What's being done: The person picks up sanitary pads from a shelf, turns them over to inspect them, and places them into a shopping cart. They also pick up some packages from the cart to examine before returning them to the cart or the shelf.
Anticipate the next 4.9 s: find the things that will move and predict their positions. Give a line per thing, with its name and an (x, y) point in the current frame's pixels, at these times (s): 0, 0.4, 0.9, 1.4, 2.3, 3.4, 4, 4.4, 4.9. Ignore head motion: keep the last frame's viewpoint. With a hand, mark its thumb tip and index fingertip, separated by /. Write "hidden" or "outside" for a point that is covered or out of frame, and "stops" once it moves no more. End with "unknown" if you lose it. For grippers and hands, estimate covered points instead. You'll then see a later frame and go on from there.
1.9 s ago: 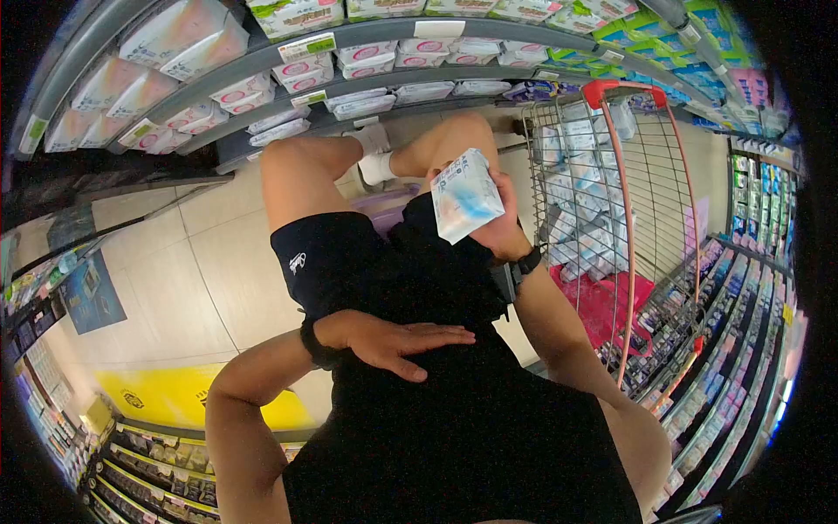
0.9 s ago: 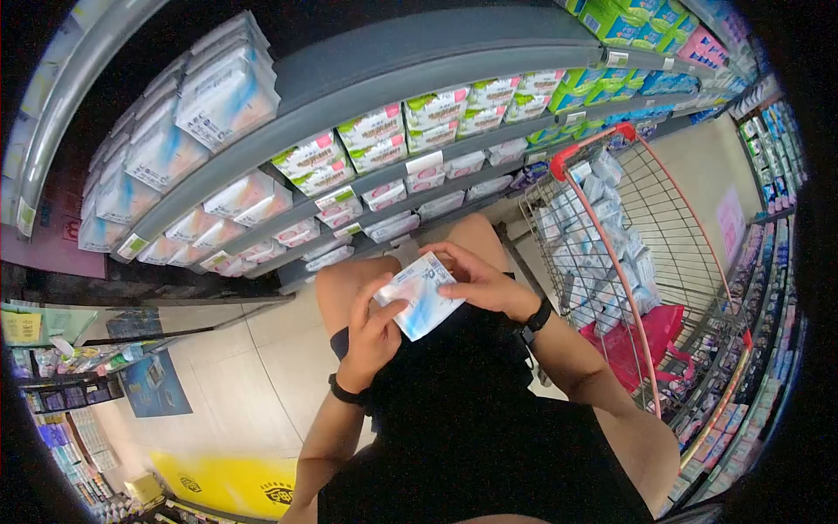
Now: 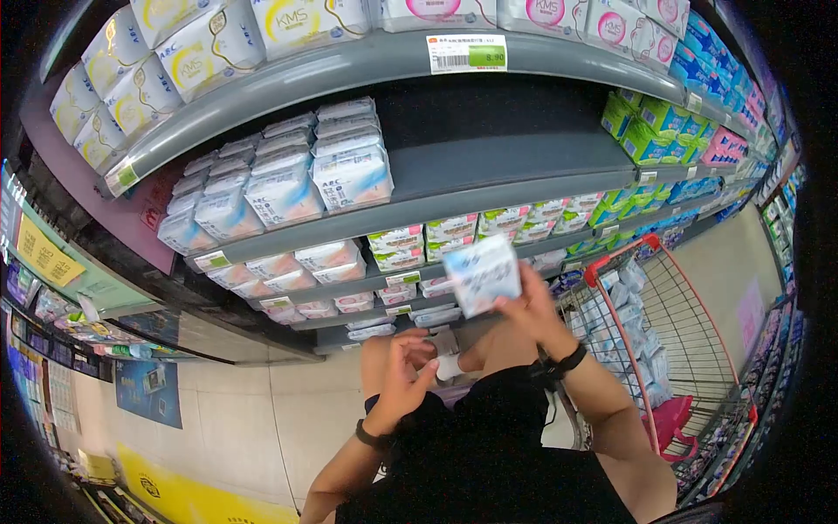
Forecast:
white and blue sanitary pad pack: (483, 274) (485, 141) (426, 166) stops
left hand: (438, 359)/(421, 337) (416, 388)/(411, 376) (405, 412)/(401, 403) (388, 438)/(383, 436) outside/(414, 522) outside (346, 449)/(343, 436) (380, 380)/(382, 374) (449, 389)/(447, 383)
right hand: (496, 301)/(500, 262) (509, 150)/(511, 120) (459, 169)/(447, 134) (518, 326)/(518, 318) (546, 521)/(544, 519) (548, 517)/(542, 520) (575, 393)/(562, 389) (716, 290)/(702, 279) (616, 382)/(625, 373)

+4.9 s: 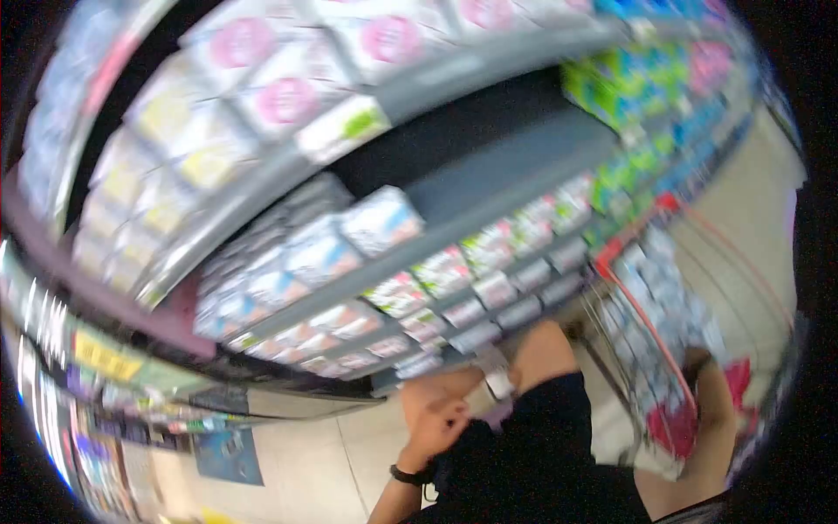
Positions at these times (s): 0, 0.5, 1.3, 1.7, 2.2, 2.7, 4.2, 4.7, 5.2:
white and blue sanitary pad pack: hidden (683, 329) (418, 448) (456, 437) (464, 445) (455, 436) (376, 189) (363, 194) (363, 193)
left hand: (468, 416)/(466, 411) (465, 421)/(465, 411) (405, 468)/(395, 433) (454, 450)/(428, 428) (447, 456)/(420, 421) (454, 455)/(418, 436) (462, 411)/(465, 402) (465, 399)/(467, 391) (444, 404)/(444, 401)
right hand: (670, 361)/(678, 348) (689, 329)/(698, 315) (450, 449)/(419, 440) (474, 440)/(461, 413) (477, 449)/(471, 410) (470, 453)/(457, 422) (411, 184)/(394, 161) (399, 191)/(377, 168) (527, 161)/(523, 148)

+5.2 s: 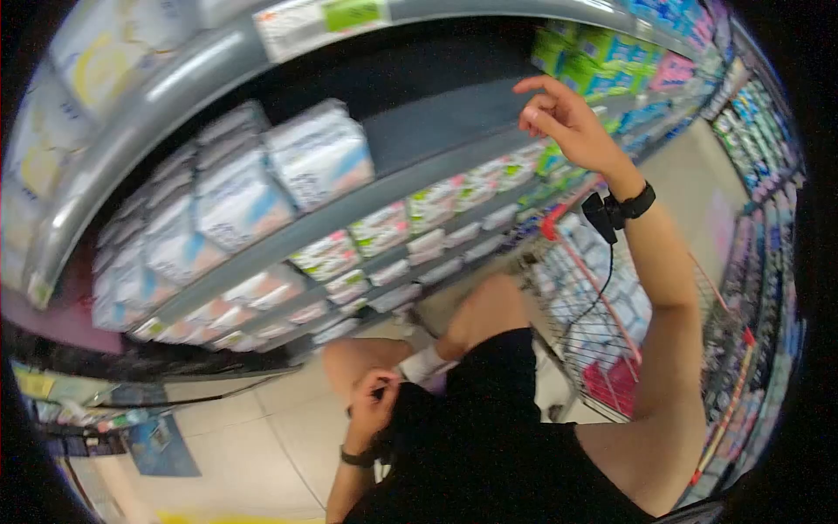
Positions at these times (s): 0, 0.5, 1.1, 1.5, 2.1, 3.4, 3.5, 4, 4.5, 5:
white and blue sanitary pad pack: hidden hidden (590, 254) (616, 257) (568, 231) (408, 404) (413, 392) (432, 381) (467, 241) (428, 84)
left hand: (395, 380)/(395, 377) (450, 375)/(450, 372) (434, 379)/(434, 374) (463, 378)/(464, 372) (407, 423)/(406, 418) (428, 421)/(402, 397) (434, 416)/(405, 397) (424, 402)/(399, 377) (402, 385)/(384, 372) (403, 388)/(399, 387)
right hand: (524, 113)/(515, 98) (657, 205)/(649, 205) (586, 266)/(590, 248) (623, 242)/(620, 243) (593, 225)/(579, 212) (447, 411)/(426, 357) (446, 410)/(428, 358) (449, 394)/(434, 351) (497, 257)/(503, 208) (452, 82)/(451, 54)

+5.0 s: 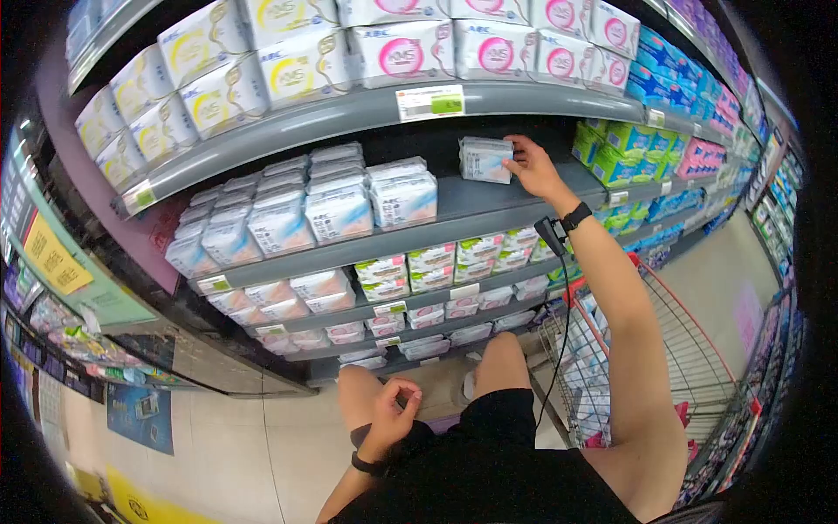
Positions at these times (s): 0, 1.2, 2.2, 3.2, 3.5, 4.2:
white and blue sanitary pad pack: (486, 160) (392, 155) stops
white and blue sanitary pad pack: hidden hidden hidden hidden (608, 355) (630, 299)
left hand: (419, 392)/(416, 390) (403, 403)/(400, 403) (407, 405)/(404, 404) (442, 416)/(441, 411) (446, 421)/(446, 415) (452, 417)/(452, 412)
right hand: (503, 161)/(505, 140) (423, 164)/(408, 143) (486, 136)/(461, 154) (596, 357)/(603, 360) (593, 364)/(602, 365) (644, 307)/(632, 302)

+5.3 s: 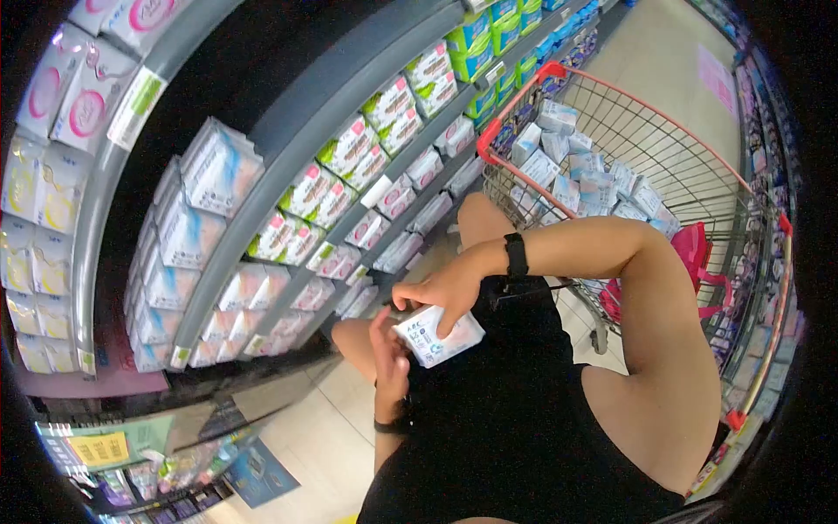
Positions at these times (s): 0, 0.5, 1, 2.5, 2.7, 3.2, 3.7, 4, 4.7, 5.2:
white and blue sanitary pad pack: (439, 333) (405, 321) (406, 313) (211, 119) (205, 123) (190, 135) stops
white and blue sanitary pad pack: hidden hidden hidden hidden hidden hidden hidden hidden (597, 193) (580, 136)
left hand: (407, 357)/(388, 310) (378, 325)/(368, 311) (377, 325)/(369, 313) (359, 370)/(359, 373) (380, 371)/(375, 374) (399, 362)/(393, 361) (418, 355)/(413, 351) (454, 345)/(451, 336) (454, 344)/(450, 336) (444, 340)/(441, 334)
right hand: (443, 336)/(408, 310) (398, 298)/(397, 294) (394, 290)/(395, 294) (239, 94)/(216, 97) (227, 103)/(207, 107) (229, 96)/(217, 88) (550, 24)/(544, 32) (677, 114)/(666, 120) (605, 213)/(611, 196) (595, 122)/(572, 120)

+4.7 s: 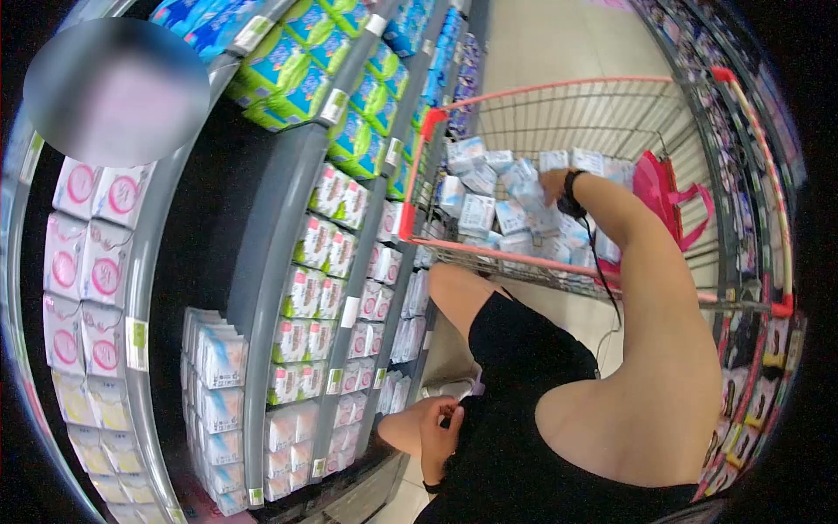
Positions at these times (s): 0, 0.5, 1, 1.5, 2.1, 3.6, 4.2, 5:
white and blue sanitary pad pack: (534, 196) (474, 172) (374, 407) (398, 395) (388, 393) (361, 395) (373, 400) (309, 343)
left hand: (461, 406)/(455, 402) (449, 408)/(444, 405) (380, 441)/(381, 402) (418, 406)/(359, 408) (415, 401)/(357, 409) (384, 422)/(343, 425) (400, 413)/(341, 412) (441, 423)/(407, 406)
right hand: (551, 210)/(550, 189) (476, 152)/(461, 162) (356, 405)/(352, 389) (399, 399)/(385, 399) (381, 383)/(368, 377) (353, 368)/(343, 367) (384, 394)/(361, 382) (308, 330)/(292, 316)

